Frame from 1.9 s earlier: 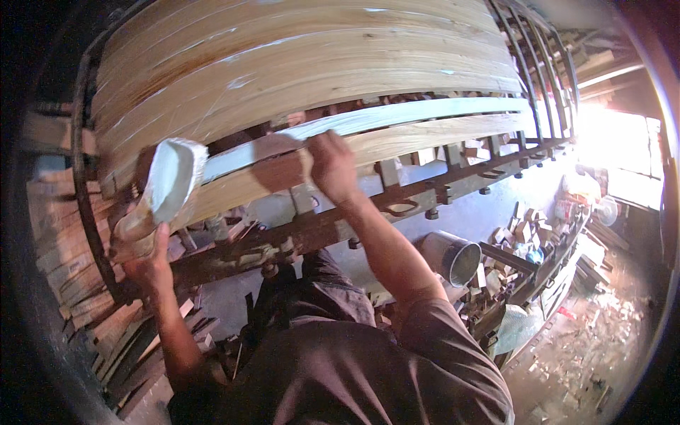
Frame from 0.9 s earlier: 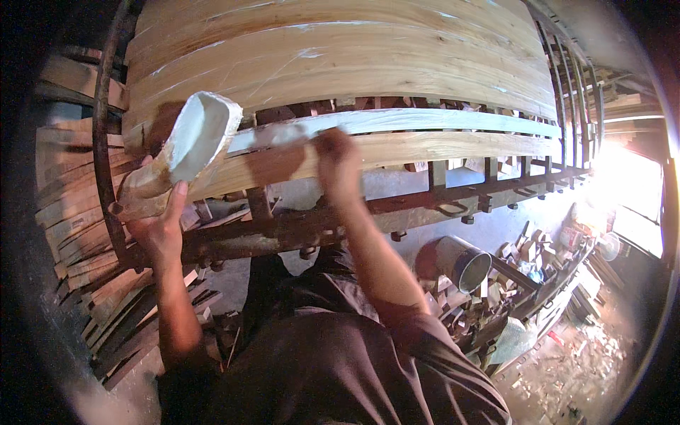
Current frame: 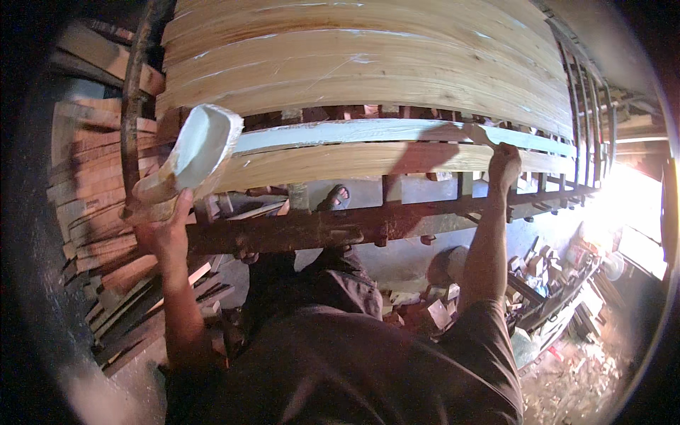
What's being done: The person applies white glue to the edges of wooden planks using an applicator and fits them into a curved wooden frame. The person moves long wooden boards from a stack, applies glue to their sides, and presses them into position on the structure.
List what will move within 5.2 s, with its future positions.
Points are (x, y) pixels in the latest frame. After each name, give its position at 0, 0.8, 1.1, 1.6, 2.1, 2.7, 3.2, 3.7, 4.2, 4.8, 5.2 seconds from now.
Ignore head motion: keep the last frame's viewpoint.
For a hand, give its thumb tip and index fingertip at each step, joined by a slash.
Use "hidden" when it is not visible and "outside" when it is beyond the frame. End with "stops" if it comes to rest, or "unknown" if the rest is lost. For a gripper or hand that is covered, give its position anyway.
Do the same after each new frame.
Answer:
cut plastic glue jug: (191, 165) (123, 176) (107, 188) (108, 199) (109, 192) (121, 177) (135, 173) (149, 158) (144, 157) (124, 176) (120, 190)
glue brush: (480, 136) (402, 126) (239, 141) (225, 135) (257, 150) (215, 155) (203, 155) (235, 152) (264, 142) (282, 132) (276, 143)
left hand: (182, 192)/(159, 180) (127, 198)/(106, 184) (113, 206)/(92, 196) (116, 216)/(92, 212) (112, 209)/(92, 201) (121, 202)/(103, 186) (127, 202)/(107, 178) (151, 184)/(122, 160) (141, 183)/(119, 157) (121, 199)/(104, 184) (118, 213)/(102, 202)
right hand: (495, 145)/(498, 144) (422, 135)/(429, 134) (255, 141)/(259, 138) (240, 138)/(238, 138) (277, 154)/(280, 153) (244, 168)/(242, 162) (225, 163)/(227, 162) (274, 165)/(274, 163) (302, 156)/(293, 143) (318, 149)/(305, 134) (300, 167)/(295, 149)

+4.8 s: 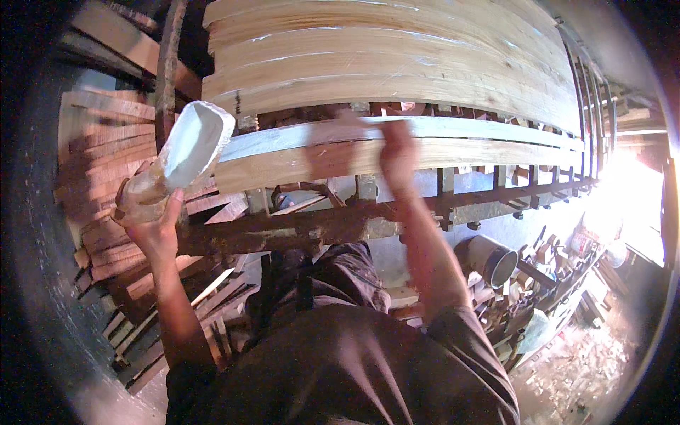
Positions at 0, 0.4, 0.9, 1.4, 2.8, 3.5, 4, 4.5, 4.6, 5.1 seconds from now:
cut plastic glue jug: (178, 163) (163, 182) (145, 197) (135, 206) (134, 219) (143, 207) (144, 197) (170, 173) (176, 167) (258, 124)
glue brush: (356, 124) (350, 135) (450, 135) (264, 135) (236, 166) (242, 139) (298, 137) (314, 138) (393, 136) (396, 127)
left hand: (174, 190)/(148, 172) (162, 209)/(137, 196) (145, 224)/(123, 214) (141, 229)/(114, 218) (145, 234)/(113, 232) (154, 225)/(123, 217) (151, 222)/(125, 213) (168, 206)/(147, 194) (171, 198)/(150, 184) (211, 162)/(180, 136)
right hand: (392, 143)/(382, 128) (376, 160)/(373, 142) (467, 144)/(471, 145) (298, 139)/(289, 133) (255, 166)/(260, 164) (272, 141)/(274, 139) (323, 151)/(323, 145) (339, 149)/(339, 144) (416, 148)/(415, 142) (427, 146)/(427, 144)

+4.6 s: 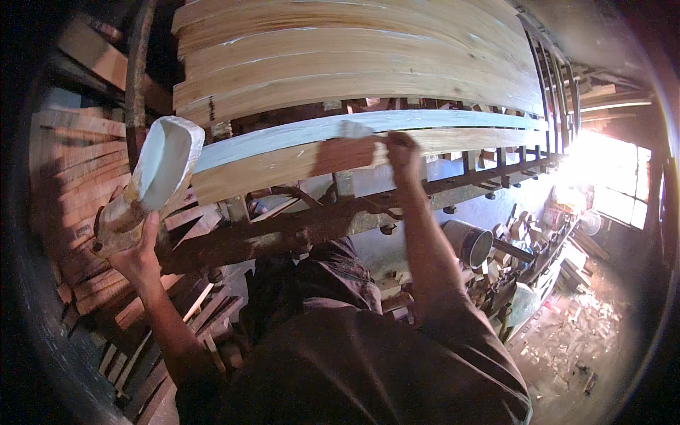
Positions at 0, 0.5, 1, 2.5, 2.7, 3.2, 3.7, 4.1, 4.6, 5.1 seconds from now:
cut plastic glue jug: (152, 183) (245, 128) (345, 114) (357, 181) (376, 188) (498, 172) (531, 147) (512, 129) (403, 51) (383, 41)
glue brush: (363, 132) (369, 122) (383, 120) (421, 156) (408, 171) (462, 170) (480, 140) (466, 160) (422, 121) (443, 115)
left hand: (151, 216)/(127, 204) (196, 171)/(160, 147) (316, 158)/(269, 112) (300, 223)/(289, 135) (319, 232)/(310, 146) (470, 236)/(487, 131) (503, 181)/(548, 150) (501, 160)/(501, 115) (394, 69)/(382, 36) (381, 53)/(359, 21)
right hand: (387, 141)/(385, 136) (399, 138)/(399, 136) (405, 135)/(403, 134) (448, 163)/(450, 160) (437, 174)/(439, 170) (482, 171)/(479, 165) (498, 138)/(494, 136) (481, 146)/(477, 142) (435, 149)/(434, 131) (452, 140)/(449, 125)

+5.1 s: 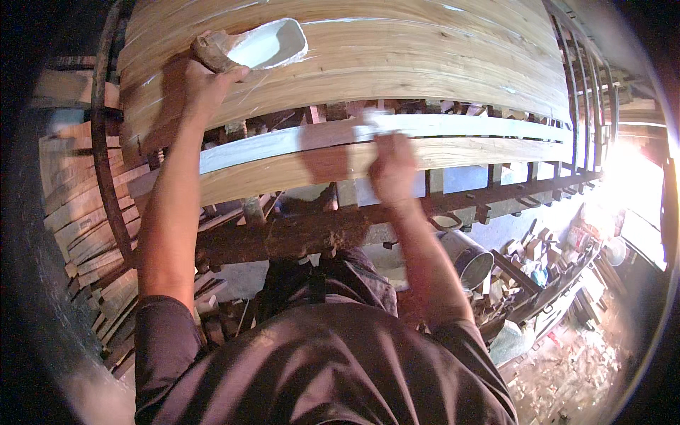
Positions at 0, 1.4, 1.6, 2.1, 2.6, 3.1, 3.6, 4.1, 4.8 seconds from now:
cut plastic glue jug: (253, 49) (256, 47) (256, 47) (256, 47) (256, 47) (256, 47) (256, 47) (251, 44) (478, 51)
glue brush: (374, 122) (220, 160) (152, 183) (144, 171) (225, 152) (479, 129) (494, 132) (428, 124) (546, 132)
left hand: (249, 66)/(223, 36) (162, 235)/(149, 225) (158, 234)/(151, 226) (155, 235)/(150, 230) (151, 231)/(143, 226) (185, 261)/(172, 254) (212, 197)/(185, 177) (219, 68)/(185, 45) (452, 47)/(425, 13)
right hand: (387, 156)/(381, 136) (248, 171)/(240, 163) (162, 190)/(152, 178) (153, 171)/(148, 170) (249, 154)/(252, 149) (486, 144)/(487, 138) (509, 141)/(507, 139) (453, 138)/(452, 133) (553, 139)/(553, 137)

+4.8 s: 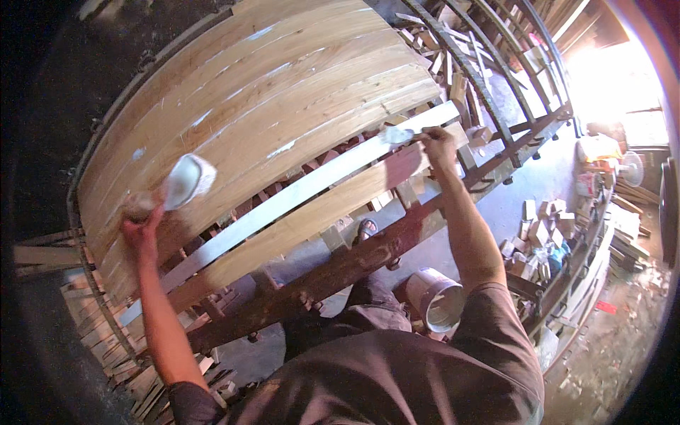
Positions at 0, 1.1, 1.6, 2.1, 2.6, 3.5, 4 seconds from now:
cut plastic glue jug: (173, 188) (319, 96) stops
glue brush: (404, 135) (338, 97) (348, 98) stops
long plank with glue-coated edge: (295, 194) (295, 194) (305, 190) (305, 194) (308, 187) (319, 191) (314, 193)
left hand: (159, 204)/(143, 192) (307, 216)/(276, 211) (266, 237)/(263, 232) (261, 228)/(255, 226) (247, 209)/(242, 215) (221, 224)/(224, 222) (232, 205)/(231, 210)
right hand: (422, 135)/(425, 131) (357, 88)/(359, 86) (459, 105)/(451, 88) (451, 128)/(442, 111) (453, 116)/(451, 114) (449, 112)/(450, 119) (444, 122)/(443, 121)

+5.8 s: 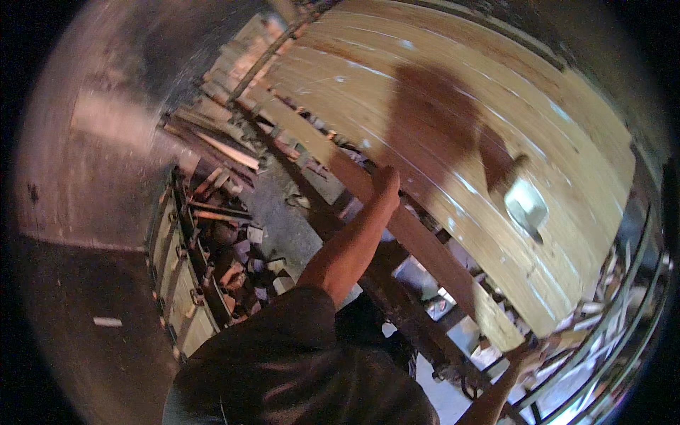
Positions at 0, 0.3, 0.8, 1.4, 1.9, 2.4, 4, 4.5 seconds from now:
cut plastic glue jug: (522, 198) (522, 198) (522, 198) (522, 198) (522, 196) (472, 217) (246, 189) (238, 145)
glue brush: (528, 225) (528, 225) (528, 225) (528, 225) (528, 225) (488, 253) (279, 197) (256, 154)
long bare wooden plank: (404, 226) (388, 200) (378, 200) (397, 223) (410, 241) stops
left hand: (401, 167)/(396, 167) (362, 168)/(335, 177) (352, 171)/(346, 168) (367, 160)/(358, 145) (509, 207)/(519, 161) (452, 234)/(466, 181) (243, 201)/(230, 174) (234, 161)/(226, 139)
right hand: (534, 341)/(545, 335) (562, 319)/(568, 315) (534, 356)/(537, 352) (535, 366)/(535, 362) outside/(485, 424) (460, 367)/(483, 358) (274, 207)/(276, 202) (259, 151)/(259, 152)

